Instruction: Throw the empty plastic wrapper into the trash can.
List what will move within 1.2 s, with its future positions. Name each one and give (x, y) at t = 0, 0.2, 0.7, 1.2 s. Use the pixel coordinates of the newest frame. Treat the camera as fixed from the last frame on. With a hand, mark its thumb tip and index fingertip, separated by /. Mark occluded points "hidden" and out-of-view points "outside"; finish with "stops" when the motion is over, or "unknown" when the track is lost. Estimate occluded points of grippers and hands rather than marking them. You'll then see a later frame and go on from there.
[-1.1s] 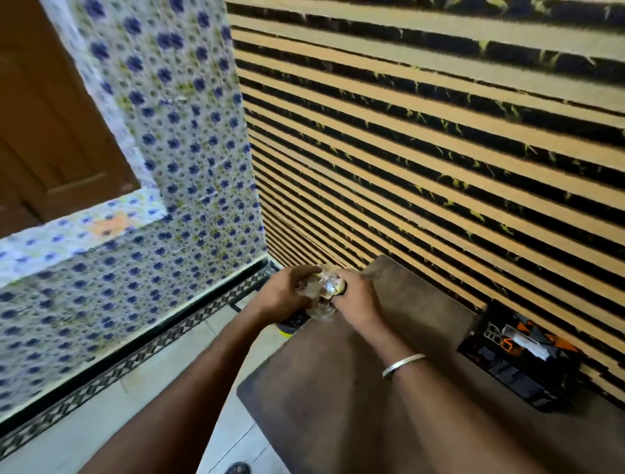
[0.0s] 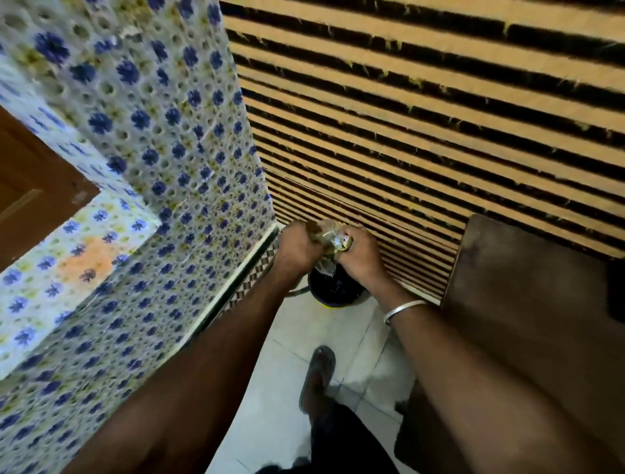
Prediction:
crumpled clear plastic wrapper: (331, 243) (333, 225) (336, 247) (337, 272)
left hand: (321, 239)/(316, 248) (326, 226)/(326, 225) (325, 249)/(328, 251) (332, 271)/(331, 273)
right hand: (337, 254)/(334, 241) (336, 244)/(333, 230) (339, 244)/(343, 244) (336, 267)/(333, 271)

